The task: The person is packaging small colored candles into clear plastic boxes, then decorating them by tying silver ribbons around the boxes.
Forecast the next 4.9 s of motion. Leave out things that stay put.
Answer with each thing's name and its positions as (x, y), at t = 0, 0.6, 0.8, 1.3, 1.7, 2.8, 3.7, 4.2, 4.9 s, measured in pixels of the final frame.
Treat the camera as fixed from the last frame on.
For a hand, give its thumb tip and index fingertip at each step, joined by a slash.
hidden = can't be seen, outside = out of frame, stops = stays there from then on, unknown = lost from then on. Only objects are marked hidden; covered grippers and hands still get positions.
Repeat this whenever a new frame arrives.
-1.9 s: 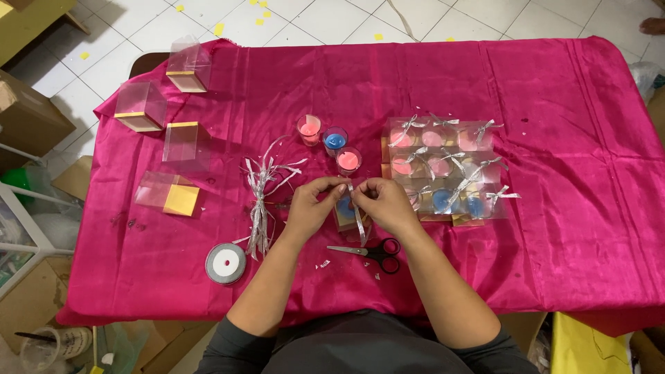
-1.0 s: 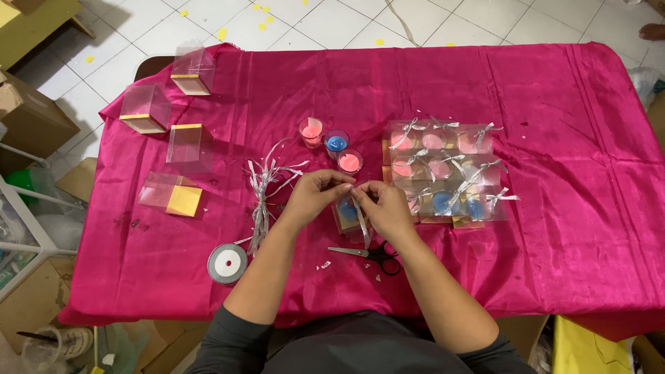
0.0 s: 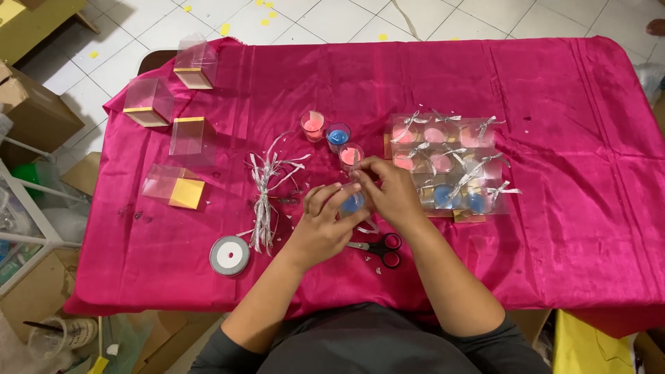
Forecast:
silver ribbon piece: (359, 184) (361, 176) (360, 173) (357, 180) (351, 175) (356, 177) (358, 168) stops
left hand: (351, 217)/(367, 212) (361, 213)/(360, 216) (363, 215)/(360, 215) (356, 199)/(352, 184) (349, 176)/(338, 151) (347, 184)/(348, 181) (358, 170)/(354, 167) (361, 175)/(354, 161) (362, 172)/(360, 171)
right hand: (356, 174)/(354, 168) (359, 167)/(359, 165) (363, 165)/(362, 165) (359, 170)/(360, 167) (353, 169)/(356, 165) (369, 153)/(366, 157) (361, 163)/(361, 159) (358, 168)/(362, 161) (361, 163)/(362, 169)

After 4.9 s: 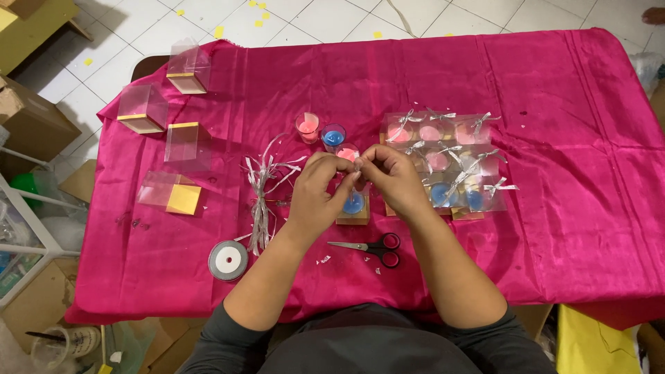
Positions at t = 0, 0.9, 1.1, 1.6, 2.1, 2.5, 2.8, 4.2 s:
silver ribbon piece: (356, 169) (350, 169) (350, 176) (349, 188) (348, 189) (346, 189) (346, 190) (339, 196)
left hand: (357, 173)/(354, 172) (339, 162)/(339, 165) (328, 166)/(328, 167) (301, 169)/(301, 169) (302, 174)/(302, 172) (299, 175)/(299, 174) (304, 171)/(302, 171) (323, 195)/(312, 170)
right hand: (355, 163)/(356, 170) (360, 174)/(360, 169) (383, 170)/(377, 176) (391, 178)/(388, 181) (350, 199)/(354, 185) (352, 196)/(349, 188) (356, 193)/(357, 191) (350, 199)/(352, 193)

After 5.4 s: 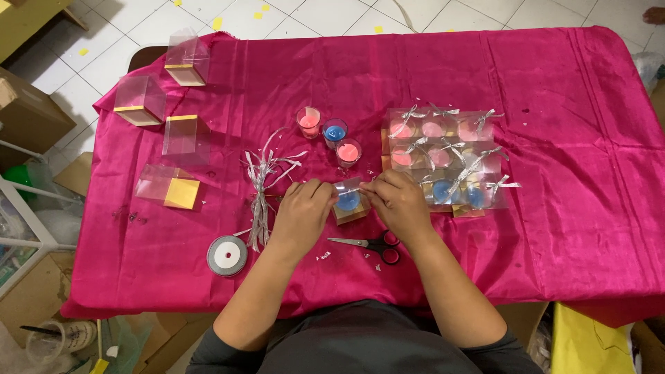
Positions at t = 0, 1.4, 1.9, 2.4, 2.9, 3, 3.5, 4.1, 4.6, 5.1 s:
left hand: (337, 199)/(331, 194) (336, 203)/(332, 199) (344, 208)/(344, 203) (349, 209)/(350, 204) (352, 202)/(352, 197) (350, 201)/(352, 196) (343, 207)/(342, 205) (339, 210)/(342, 205) (346, 201)/(343, 201) (343, 196)/(340, 200)
right hand: (363, 190)/(361, 187) (365, 199)/(367, 199) (358, 207)/(356, 201) (355, 207)/(356, 204) (355, 206)/(356, 201) (355, 206)/(354, 201) (351, 207)/(352, 205) (367, 206)/(360, 199) (358, 198)/(358, 197) (361, 193)/(360, 197)

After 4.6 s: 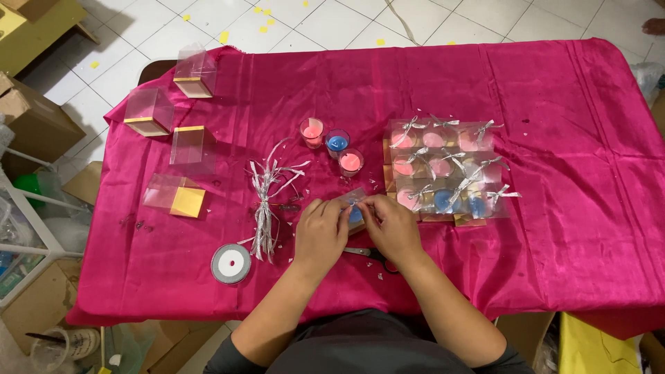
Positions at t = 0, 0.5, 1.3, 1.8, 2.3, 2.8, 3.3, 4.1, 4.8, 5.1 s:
left hand: (348, 210)/(346, 210) (345, 205)/(342, 209) (349, 227)/(347, 223) (358, 219)/(358, 213) (357, 211)/(356, 204) stops
right hand: (360, 207)/(361, 206) (363, 202)/(363, 206) (364, 223)/(370, 225) (365, 223)/(362, 217) (355, 214)/(356, 210) (358, 215)/(355, 213) (359, 211)/(359, 209) stops

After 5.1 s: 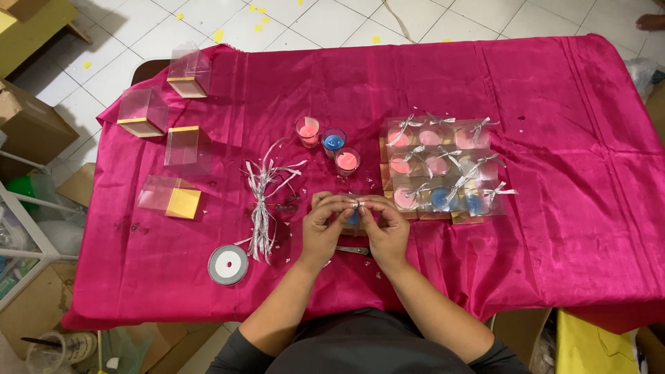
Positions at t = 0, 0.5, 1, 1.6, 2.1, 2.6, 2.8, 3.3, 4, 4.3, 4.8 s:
left hand: (355, 210)/(355, 205) (355, 210)/(352, 206) (355, 209)/(352, 205) (354, 212)/(352, 208) (352, 213)/(353, 210) (353, 215)/(353, 188) (353, 215)/(352, 203) stops

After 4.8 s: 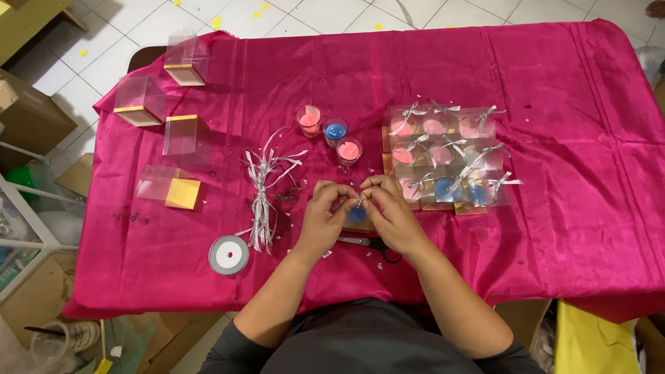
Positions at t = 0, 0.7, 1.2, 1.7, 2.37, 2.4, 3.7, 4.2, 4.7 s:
left hand: (356, 200)/(356, 198) (352, 194)/(352, 191) (355, 194)/(353, 192) (352, 200)/(353, 198) (353, 196)/(353, 193) (354, 196)/(353, 193) (352, 212)/(351, 209) (347, 210)/(350, 214) (343, 207)/(345, 209)

